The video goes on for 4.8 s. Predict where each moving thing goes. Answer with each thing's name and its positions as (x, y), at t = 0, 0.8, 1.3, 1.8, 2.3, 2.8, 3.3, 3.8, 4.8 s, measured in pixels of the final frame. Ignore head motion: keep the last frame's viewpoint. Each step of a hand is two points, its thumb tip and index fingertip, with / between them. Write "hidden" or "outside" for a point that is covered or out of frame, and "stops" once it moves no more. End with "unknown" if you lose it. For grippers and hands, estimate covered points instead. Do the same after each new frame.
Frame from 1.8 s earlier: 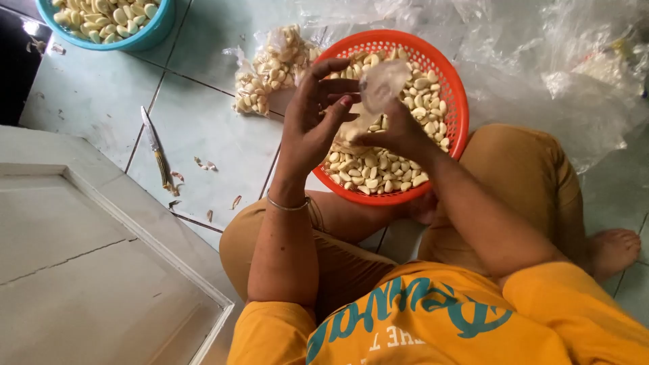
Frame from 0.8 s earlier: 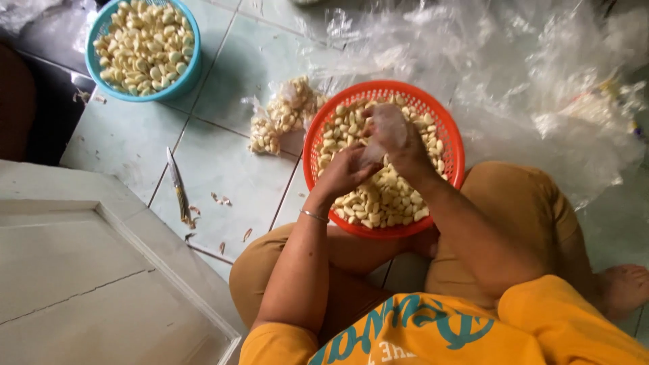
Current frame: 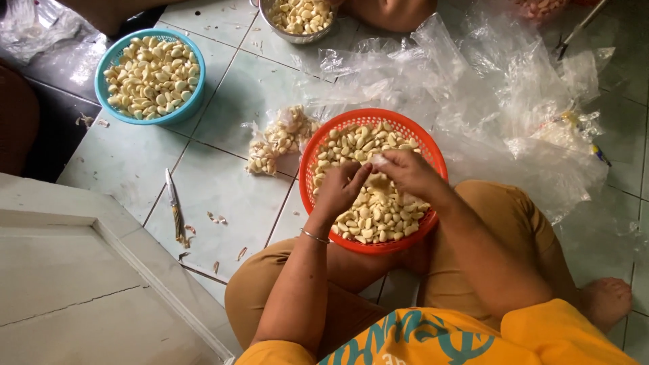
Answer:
small clear bag of garlic: (376, 178) (353, 165) (364, 172) (369, 181) (367, 182) (370, 182) (371, 179) (259, 107) (271, 112)
left hand: (374, 167)/(363, 184) (355, 180)/(347, 181) (365, 171)/(370, 162) (376, 180)/(373, 171) (369, 172)/(358, 164) (366, 169)/(362, 165) (369, 164)/(364, 164) (238, 144)/(228, 137) (317, 142)/(317, 127)
right hand: (375, 159)/(373, 171) (357, 181)/(360, 180) (373, 162)/(372, 170) (374, 169)/(371, 163) (363, 169)/(363, 164) (368, 179)/(366, 178) (362, 184)/(361, 165) (258, 112)/(261, 105) (400, 81)/(376, 80)

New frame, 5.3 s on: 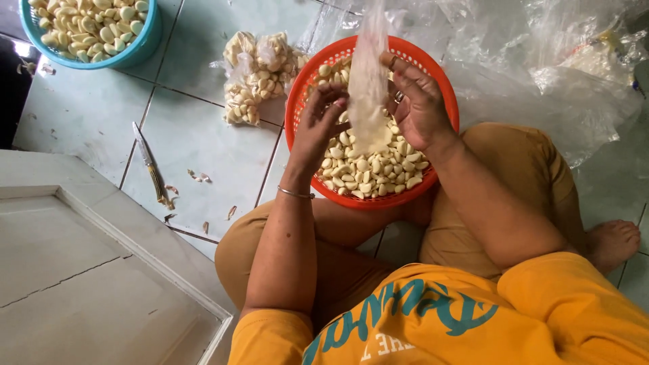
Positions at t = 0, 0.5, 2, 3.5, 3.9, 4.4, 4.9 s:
small clear plastic bag: (369, 81) (377, 66) (368, 88) (352, 97) (338, 113) stops
left hand: (344, 105)/(346, 89) (345, 103)/(347, 101) (344, 100)/(339, 103) (358, 124)/(350, 107) (326, 106)/(325, 101) (320, 102)/(318, 98) (323, 104)/(326, 96)
right hand: (395, 75)/(384, 57) (400, 65)/(392, 48) (369, 99)/(370, 91) (382, 104)/(375, 67) (364, 120)/(369, 83) (394, 164)/(366, 133) (354, 138)/(378, 122)

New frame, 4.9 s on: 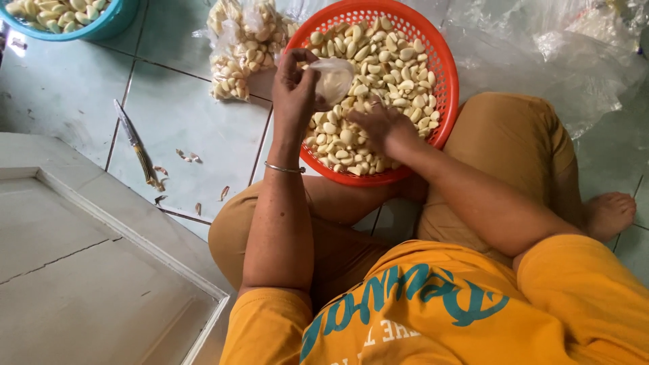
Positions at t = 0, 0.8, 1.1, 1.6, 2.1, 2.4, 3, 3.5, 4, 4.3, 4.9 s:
small clear plastic bag: (331, 82) (352, 94) (351, 94) (363, 82) (346, 95) (325, 82) (344, 90) (347, 90) (334, 90) (333, 89) (336, 95)
handful of peeled garlic cloves: hidden (368, 64) (364, 81) (369, 67) hidden hidden hidden hidden hidden hidden hidden
left hand: (316, 72)/(318, 63) (352, 74)/(354, 72) (350, 72)/(353, 72) (355, 73)/(355, 68) (338, 70)/(340, 68) (313, 58)/(315, 55) (333, 63)/(337, 65) (338, 63)/(344, 67) (325, 58)/(325, 59) (323, 58)/(323, 58) (325, 59)/(332, 64)
right hand: (349, 110)/(374, 93) (375, 105)/(354, 83) (365, 98)/(343, 70) (386, 61)/(379, 50) (378, 50)/(379, 57) (352, 164)/(324, 148) (368, 124)/(373, 118) (347, 97)/(335, 85) (373, 143)/(371, 96) (371, 147)/(351, 119) (343, 92)/(326, 73)

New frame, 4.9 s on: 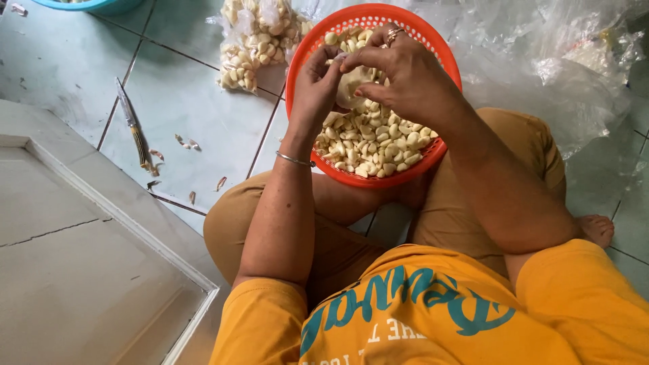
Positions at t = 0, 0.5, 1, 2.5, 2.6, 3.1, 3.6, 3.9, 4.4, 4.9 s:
small clear plastic bag: (351, 91) (341, 90) (336, 88) (336, 90) (336, 91) (336, 90) (338, 92) (333, 99) (333, 95) (334, 94)
left hand: (344, 55)/(349, 61) (337, 52)/(338, 59) (329, 49)/(328, 48) (333, 48)/(335, 54) (333, 46)/(335, 54) (332, 46)/(335, 53) (336, 45)/(335, 52) (327, 44)/(332, 45) stops
right hand: (358, 89)/(345, 69) (356, 52)/(357, 52) (366, 129)/(355, 89) (352, 75)/(341, 52) (346, 75)/(340, 55) (350, 140)/(352, 114) (376, 90)/(376, 83) (337, 81)/(327, 61) (349, 79)/(342, 48) (344, 44)/(344, 33)

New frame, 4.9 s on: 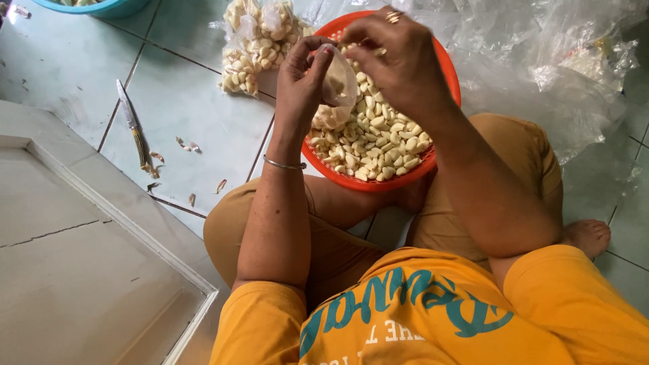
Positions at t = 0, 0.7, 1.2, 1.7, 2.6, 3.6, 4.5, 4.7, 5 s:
small clear plastic bag: (335, 98) (338, 98) (343, 100) (341, 97) (364, 89) (414, 45) (346, 38) (317, 37) (360, 67)
peeled garlic clove: hidden (385, 107) (358, 77) hidden hidden hidden hidden hidden hidden
left hand: (331, 47)/(334, 49) (330, 49)/(334, 50) (341, 57)/(344, 53) (338, 57)/(344, 55) (360, 63)/(359, 67) (374, 114)/(370, 110) (342, 63)/(355, 74) (327, 72)/(337, 82) (355, 101)/(346, 99)
right hand: (345, 50)/(345, 40) (385, 103)/(384, 97) (361, 81)/(366, 67) (394, 81)/(391, 91) (348, 97)/(364, 71) (448, 19)/(436, 29) (347, 131)/(346, 128) (368, 138)/(364, 145) (368, 99)/(365, 93)

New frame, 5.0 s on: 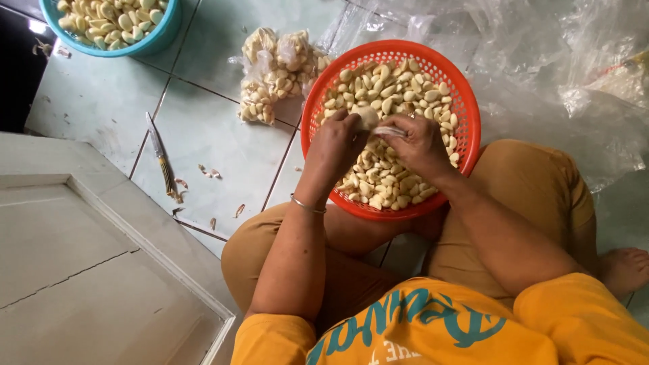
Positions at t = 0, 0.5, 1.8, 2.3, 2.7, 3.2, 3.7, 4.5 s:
small clear plastic bag: (365, 120) (389, 122) (375, 136) (370, 134) (341, 78) (315, 26) hidden hidden
small clear plastic bag: hidden hidden hidden hidden hidden hidden (396, 63) (385, 97)
left hand: (366, 136)/(357, 134) (383, 122)/(383, 122) (369, 116)/(361, 112) (371, 115)/(366, 123) (258, 88)/(258, 79) (267, 87)/(264, 78) (301, 88)/(317, 77) (325, 96)/(333, 87)
right hand: (379, 134)/(376, 128) (390, 112)/(396, 105) (384, 127)/(380, 135) (374, 137)/(367, 119) unknown

